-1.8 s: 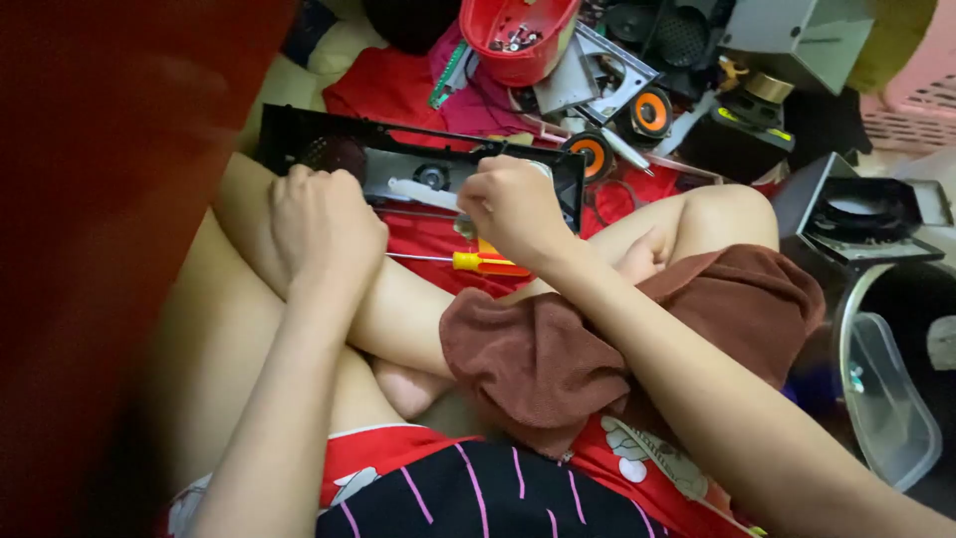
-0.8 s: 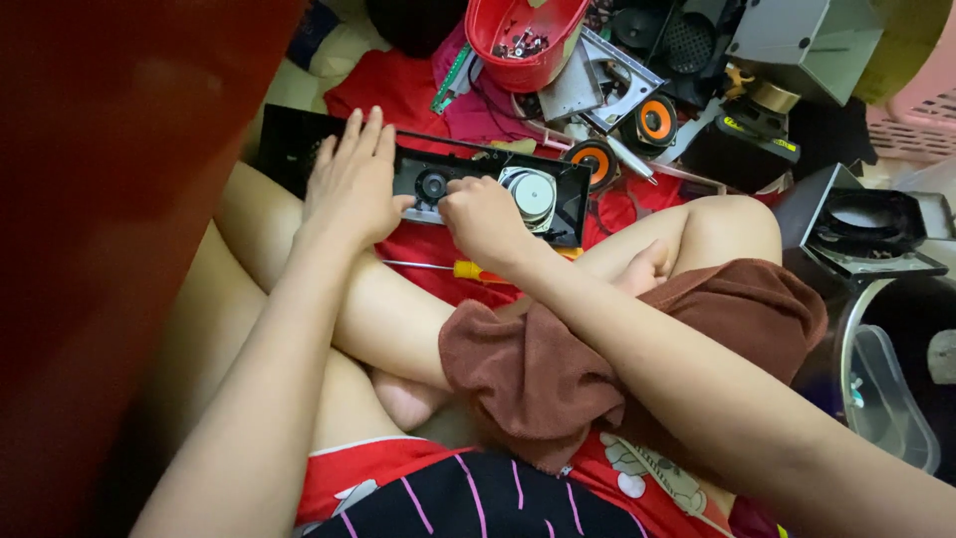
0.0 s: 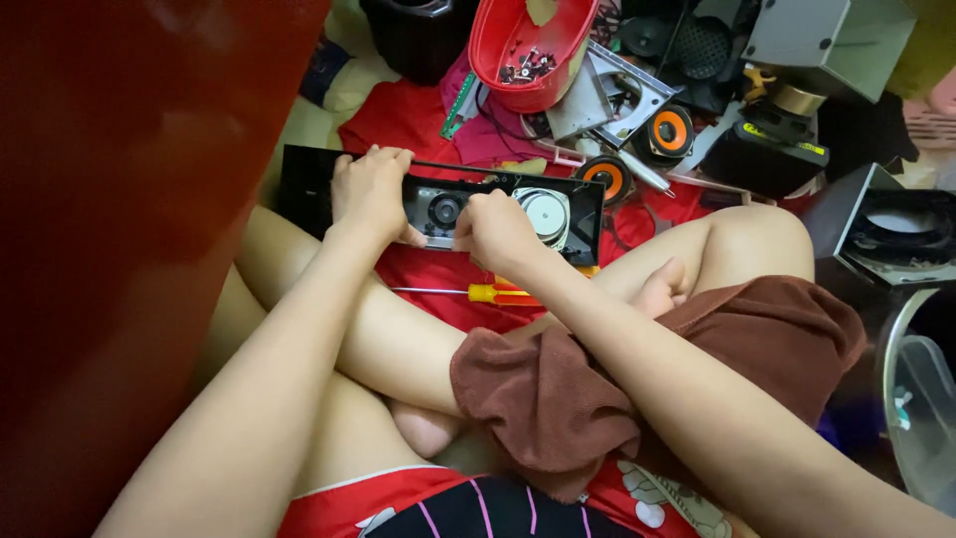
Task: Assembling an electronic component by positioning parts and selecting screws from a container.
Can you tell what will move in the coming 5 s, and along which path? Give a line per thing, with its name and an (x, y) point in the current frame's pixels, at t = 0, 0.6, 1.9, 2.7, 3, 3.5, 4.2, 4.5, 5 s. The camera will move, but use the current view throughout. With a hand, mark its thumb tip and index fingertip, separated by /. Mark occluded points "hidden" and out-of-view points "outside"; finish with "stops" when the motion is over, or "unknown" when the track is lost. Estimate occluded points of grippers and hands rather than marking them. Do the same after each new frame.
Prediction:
long black speaker housing: (439, 203) (434, 204) (436, 202) (432, 204) (432, 205) (433, 203) (434, 203) (418, 213) (418, 213)
left hand: (418, 247)/(408, 155) (409, 245)/(400, 157) (409, 241)/(407, 161) (406, 246)/(402, 164) (407, 243)/(403, 164) (407, 237)/(403, 162) (425, 234)/(402, 141) (441, 125)/(429, 109) (455, 119)/(444, 107)
right hand: (460, 243)/(456, 242) (455, 231)/(447, 226) (443, 224)/(437, 215) (439, 236)/(442, 233) (438, 238)/(445, 230) (442, 233)/(456, 230) (455, 225)/(465, 223) (523, 238)/(521, 235) (531, 230)/(525, 230)

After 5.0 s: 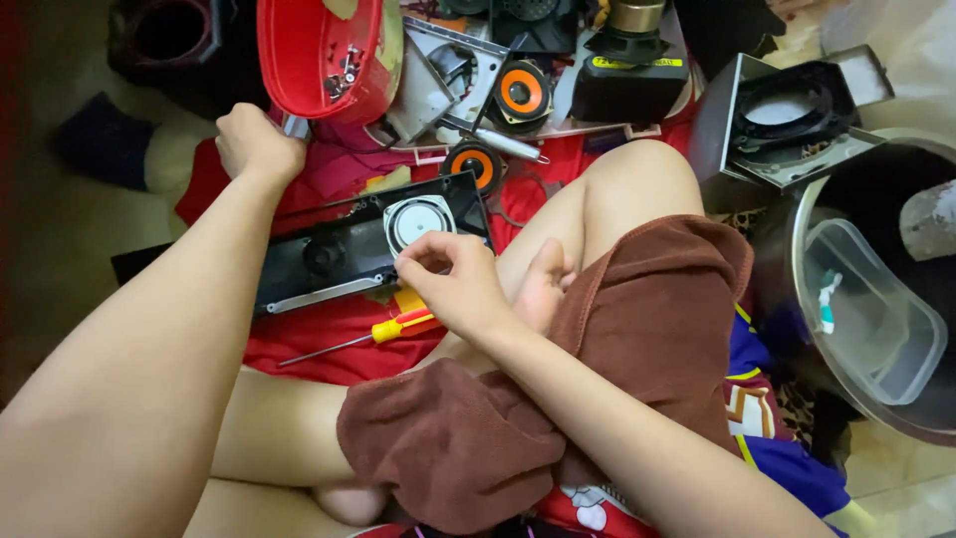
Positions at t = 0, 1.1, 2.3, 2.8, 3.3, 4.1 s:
translucent white plastic strip: (294, 126) (261, 304) (253, 316) (562, 179) (305, 296) (405, 218)
small olive sandpaper scrap: hidden hidden (311, 330) (636, 223) (629, 233) (495, 240)
left hand: (296, 148)/(278, 138) (238, 356)/(227, 334) (260, 376)/(275, 320) (503, 163)/(499, 196) (188, 263)/(177, 283) (396, 197)/(380, 247)
right hand: (402, 263)/(398, 264) (387, 327)/(376, 320) (332, 340)/(341, 338) (661, 237)/(676, 226) (643, 250)/(651, 228) (514, 246)/(521, 231)

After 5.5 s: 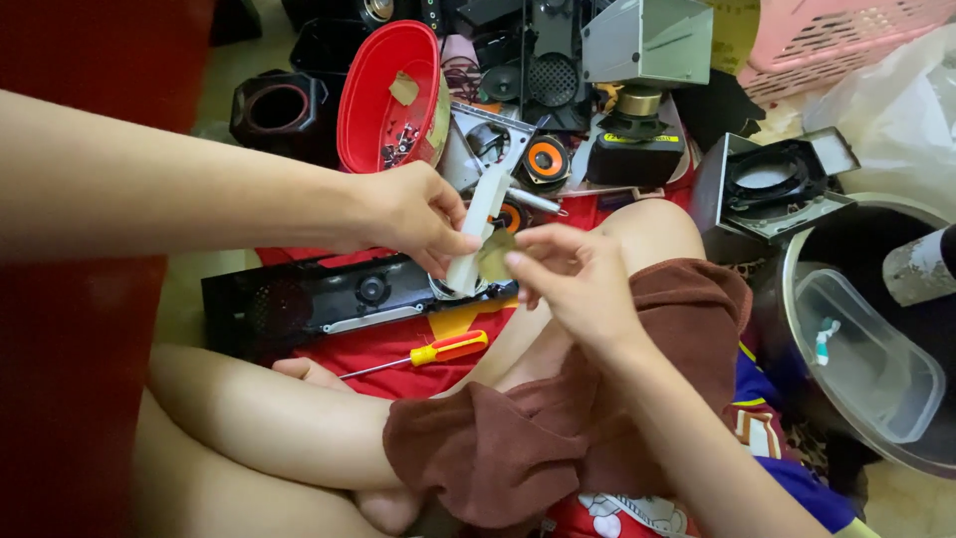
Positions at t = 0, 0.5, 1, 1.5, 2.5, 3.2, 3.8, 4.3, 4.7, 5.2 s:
translucent white plastic strip: (478, 229) (459, 297) (415, 325) (428, 285) (427, 281) (420, 278) (420, 276) (424, 276) (420, 276) (430, 279)
small olive sandpaper scrap: (499, 254) (497, 272) (425, 331) (444, 300) (437, 301) (436, 295) (435, 305) (437, 305) (441, 280) (445, 273)
left hand: (472, 245)/(459, 240) (453, 313)/(447, 298) (418, 341)/(423, 332) (437, 302)/(428, 292) (425, 294)/(428, 284) (423, 290)/(414, 282) (423, 289)/(413, 280) (423, 290)/(413, 279) (423, 289)/(414, 280) (431, 296)/(422, 282)
right hand: (509, 260)/(513, 242) (507, 271)/(512, 260) (436, 326)/(431, 316) (451, 302)/(446, 289) (440, 286)/(445, 282) (444, 280)/(450, 274) (437, 287)/(445, 281) (437, 286)/(444, 281) (454, 270)/(458, 265) (459, 261)/(463, 256)

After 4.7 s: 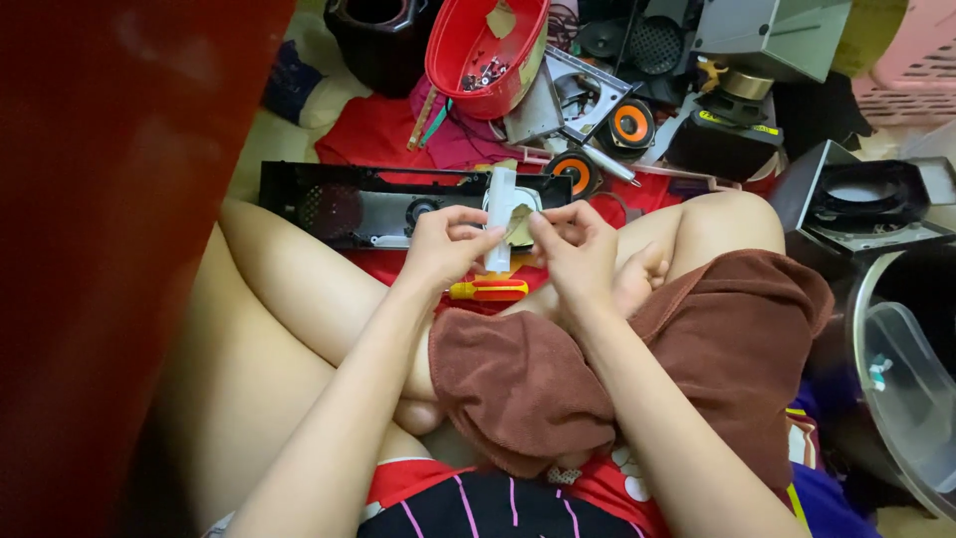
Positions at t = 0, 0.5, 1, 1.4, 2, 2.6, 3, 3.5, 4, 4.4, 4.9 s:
translucent white plastic strip: (499, 218) (509, 223) (518, 229) (520, 229) (516, 228) (514, 224) (506, 223) (512, 220) (507, 226) (489, 219) (508, 221)
small olive sandpaper scrap: (520, 226) (527, 220) (536, 211) (546, 200) (531, 212) (546, 196) (502, 227) (504, 228) (513, 214) (509, 217) (500, 234)
left hand: (500, 230)/(489, 222) (508, 238)/(497, 225) (512, 243)/(504, 229) (517, 245)/(507, 227) (516, 242)/(508, 227) (503, 238)/(502, 220) (505, 243)/(508, 227) (507, 249)/(515, 228) (481, 197)/(509, 230) (495, 221)/(490, 222) (491, 221)/(492, 218)
right hand: (536, 218)/(541, 215) (544, 210)/(549, 207) (549, 202)/(556, 201) (566, 195)/(572, 194) (550, 198)/(558, 197) (536, 206)/(549, 210) (537, 208)/(550, 215) (511, 221)/(528, 226) (520, 212)/(545, 184) (507, 227)/(527, 186) (499, 244)/(534, 191)

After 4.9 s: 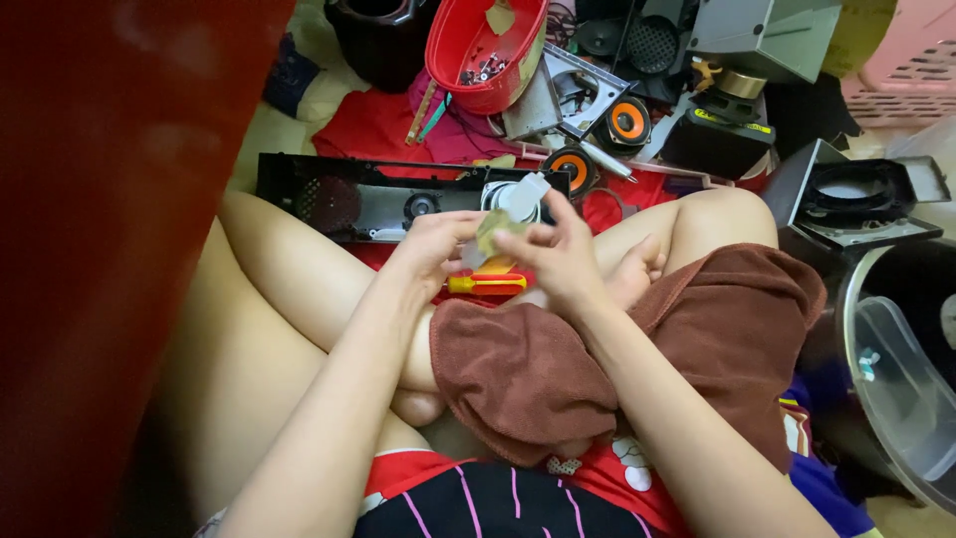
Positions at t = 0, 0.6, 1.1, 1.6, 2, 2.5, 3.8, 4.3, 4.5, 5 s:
translucent white plastic strip: (505, 218) (499, 239) (489, 252) (507, 239) (509, 231) (478, 254) (534, 215) (417, 114) (466, 105) (476, 98)
small olive sandpaper scrap: (497, 232) (488, 250) (502, 224) (542, 202) (541, 194) (509, 216) (560, 208) (628, 201) (611, 195) (610, 185)
left hand: (488, 219)/(489, 215) (488, 208)/(499, 217) (514, 255)/(511, 223) (508, 247)/(514, 220) (520, 236)/(516, 223) (484, 204)/(500, 253) (546, 190)/(539, 207) (445, 128)/(433, 123) (478, 110)/(462, 107) (506, 108)/(487, 108)
right hand: (497, 241)/(531, 189) (491, 257)/(530, 188) (512, 224)/(545, 187) (551, 199)/(559, 197) (548, 191)/(551, 192) (499, 222)/(516, 196) (542, 208)/(564, 213) (623, 198)/(633, 200) (608, 196)/(618, 197) (602, 187)/(614, 187)

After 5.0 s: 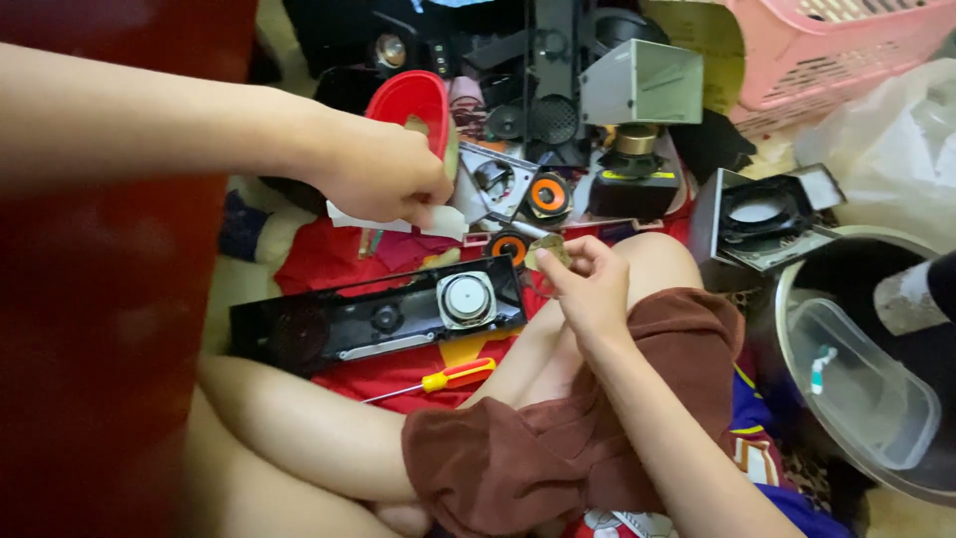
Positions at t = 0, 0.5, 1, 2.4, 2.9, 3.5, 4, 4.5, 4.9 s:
translucent white plastic strip: (396, 218) (400, 272) (397, 258) (390, 254) (385, 254) (404, 262) (441, 234) (387, 260) (407, 250)
small olive sandpaper scrap: (545, 251) (554, 261) (553, 254) (563, 262) (570, 264) (543, 250) (487, 237) (529, 240) (546, 248)
left hand: (424, 222)/(409, 221) (431, 278)/(417, 270) (427, 263)/(418, 256) (418, 258)/(409, 251) (414, 256)/(406, 251) (435, 250)/(412, 251) (454, 201)/(444, 213) (401, 230)/(399, 239) (421, 206)/(422, 224)
right hand: (538, 255)/(550, 251) (550, 261)/(557, 260) (546, 257)/(553, 254) (559, 264)/(565, 261) (563, 266)/(571, 263) (534, 251)/(545, 249) (480, 235)/(489, 238) (523, 240)/(533, 241) (542, 245)/(551, 245)

